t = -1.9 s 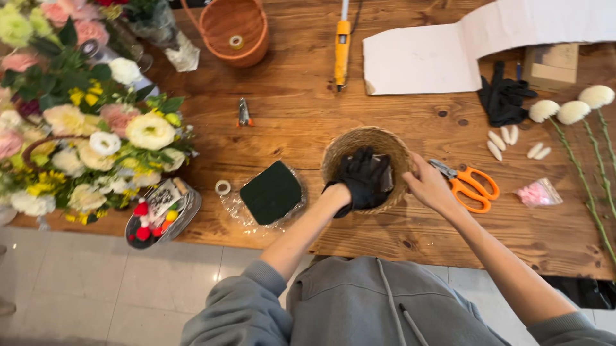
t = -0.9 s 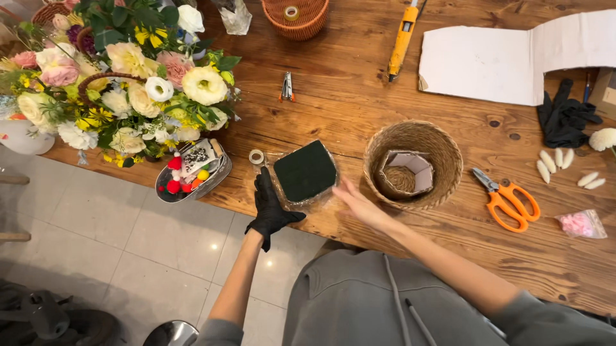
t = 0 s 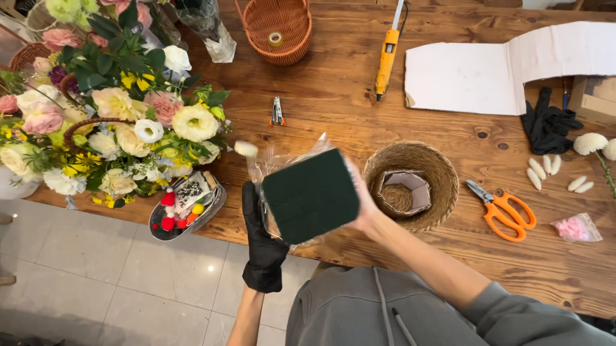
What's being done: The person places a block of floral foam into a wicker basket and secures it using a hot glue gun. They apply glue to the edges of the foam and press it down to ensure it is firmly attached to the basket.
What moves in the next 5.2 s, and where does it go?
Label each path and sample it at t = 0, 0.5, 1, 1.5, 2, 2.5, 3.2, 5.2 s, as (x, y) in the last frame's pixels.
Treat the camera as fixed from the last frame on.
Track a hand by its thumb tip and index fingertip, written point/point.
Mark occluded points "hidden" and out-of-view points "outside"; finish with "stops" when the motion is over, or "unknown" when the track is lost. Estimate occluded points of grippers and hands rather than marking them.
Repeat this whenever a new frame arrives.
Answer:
green floral foam block in clear wrap: (310, 196) (407, 201) (441, 216) (450, 212) (456, 235) (462, 215) (424, 182) (464, 129)
small whitish tape roll: (245, 149) (364, 105) (405, 113) (415, 99) (315, 68) (282, 165) stops
left hand: (295, 225)/(250, 191) (343, 189)/(331, 161) (366, 208)/(376, 145) (418, 100)/(411, 84) (319, 60)/(308, 54) (346, 138)/(328, 119) (372, 160)/(378, 154) (421, 146)/(409, 109)
right hand: (342, 160)/(323, 175) (414, 194)/(397, 190) (440, 200)/(420, 195) (483, 222)/(458, 217) (484, 222)/(455, 219) (478, 226)/(448, 225) (451, 190)/(417, 194) (481, 131)/(480, 140)

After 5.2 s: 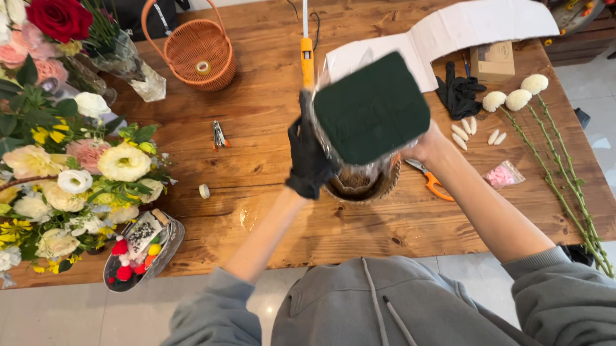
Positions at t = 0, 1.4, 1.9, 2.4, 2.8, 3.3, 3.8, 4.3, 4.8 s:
green floral foam block in clear wrap: (371, 110) (371, 167) (363, 164) (366, 166) (366, 164) (363, 164) (363, 167) stops
round woven wicker basket: (361, 183) (361, 183) (361, 183) (361, 183) (369, 158) (365, 160) (364, 166) stops
left hand: (343, 134)/(322, 103) (353, 200)/(330, 159) (330, 186)/(318, 153) (347, 195)/(325, 149) (324, 137)/(344, 145) (301, 148)/(344, 148) (307, 163)/(350, 162) (335, 189)/(314, 165) (333, 189)/(315, 162)
right hand: (387, 109)/(387, 116) (405, 143)/(389, 141) (404, 145)/(388, 148) (413, 143)/(392, 154) (400, 200)/(388, 133) (395, 201)/(389, 132) (370, 199)/(403, 140) (368, 211)/(415, 160) (354, 205)/(406, 172)

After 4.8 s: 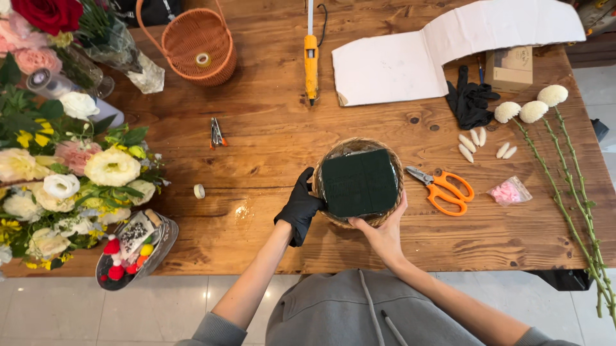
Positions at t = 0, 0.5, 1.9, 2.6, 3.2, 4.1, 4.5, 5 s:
green floral foam block in clear wrap: (358, 184) (360, 184) (368, 184) (348, 185) (334, 181) (325, 182) (290, 153) (286, 147)
round woven wicker basket: (359, 184) (359, 185) (361, 185) (346, 186) (339, 182) (323, 182) (293, 157) (286, 147)
left hand: (328, 202)/(312, 170) (324, 177)/(316, 161) (374, 223)/(398, 153) (366, 183)/(356, 133) (250, 110)/(266, 81) (305, 226)/(348, 162) (268, 188)/(284, 120) (290, 187)/(300, 120)
right hand: (348, 224)/(406, 190) (408, 162)/(409, 154) (401, 192)/(393, 165) (375, 212)/(390, 174) (350, 174)/(356, 142) (373, 164)/(351, 177) (336, 179)/(324, 174) (354, 109)/(353, 105)

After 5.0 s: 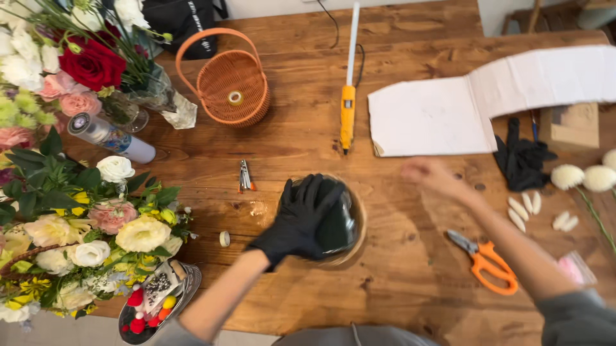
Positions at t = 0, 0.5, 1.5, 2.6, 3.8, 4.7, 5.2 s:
green floral foam block in clear wrap: (322, 219) (308, 206) (309, 229) (295, 225) (258, 213) (261, 210) (262, 215)
round woven wicker basket: (323, 221) (307, 209) (305, 237) (294, 240) (303, 254) stops
yellow hot glue gun: (347, 117) (348, 118) (484, 201) (355, 200) (372, 200) (374, 216) (383, 221)
left hand: (323, 258)/(340, 191) (341, 245)/(297, 181) (333, 256)/(311, 184) (315, 248)/(292, 180) (262, 221)/(225, 172) (243, 223)/(252, 204) (238, 231)/(243, 220)
right hand: (397, 176)/(395, 168) (352, 112)/(331, 88) (460, 232)/(457, 214) (328, 233)/(341, 218) (347, 226)/(353, 214) (368, 270)/(361, 256) (389, 273)/(371, 258)

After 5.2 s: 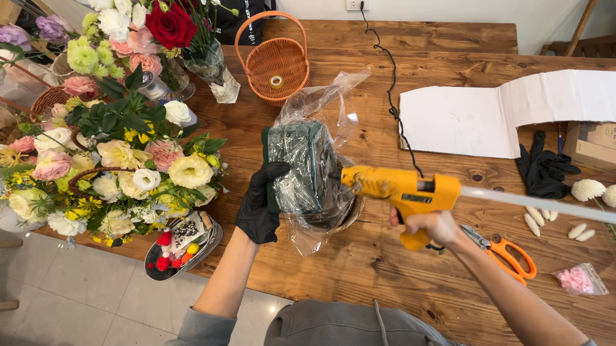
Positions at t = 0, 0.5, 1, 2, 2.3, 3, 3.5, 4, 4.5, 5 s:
green floral foam block in clear wrap: (298, 168) (301, 171) (302, 173) (304, 178) (307, 177) (303, 176) (301, 177) (313, 181) (304, 179) (299, 181)
yellow hot glue gun: (406, 190) (407, 173) (409, 175) (426, 165) (415, 167) (416, 203) (422, 188) (421, 170) (417, 188) (430, 205)
left hand: (274, 180)/(280, 171) (268, 176)/(279, 164) (265, 180)/(281, 168) (287, 183)/(291, 159) (293, 180)/(303, 167) (285, 170)/(313, 159) (289, 182)/(301, 159) (286, 183)/(307, 184) (293, 189)/(315, 189) (273, 180)/(287, 173)
right hand: (407, 232)/(392, 218) (390, 204)/(397, 196) (407, 212)/(401, 203) (428, 209)/(413, 191) (416, 212)/(405, 197) (433, 247)/(419, 235) (421, 225)/(415, 215) (419, 206)/(422, 198) (433, 226)/(419, 215) (443, 241)/(427, 227)

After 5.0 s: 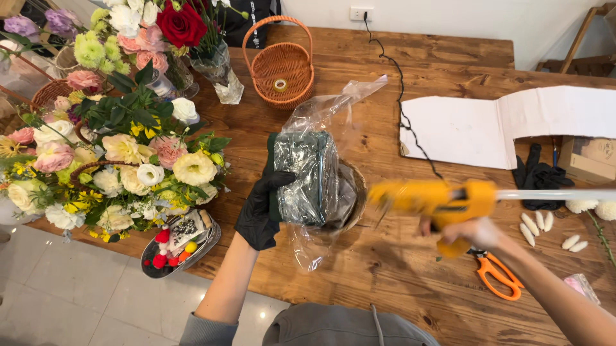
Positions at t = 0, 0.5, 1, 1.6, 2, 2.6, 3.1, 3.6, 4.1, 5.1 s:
green floral foam block in clear wrap: (302, 179) (304, 171) (308, 173) (325, 181) (333, 182) (332, 184) (333, 183) (325, 184) (327, 191) (324, 193)
yellow hot glue gun: (436, 202) (423, 198) (413, 207) stops
left hand: (277, 177)/(291, 170) (299, 169)/(285, 128) (308, 172)/(295, 123) (342, 214)/(334, 139) (354, 214)/(337, 142) (347, 218)/(340, 151) (346, 216)/(342, 154) (343, 220)/(327, 159) (341, 221)/(330, 161) (345, 163)/(347, 155)
right hand: (442, 242)/(427, 228) (445, 209)/(441, 190) (418, 211)/(419, 200) (413, 147)/(386, 142) (386, 165)/(376, 150) (358, 184)/(357, 155) (366, 175)/(368, 166) (369, 163)/(365, 152) (360, 189)/(358, 180) (333, 229)/(366, 192)

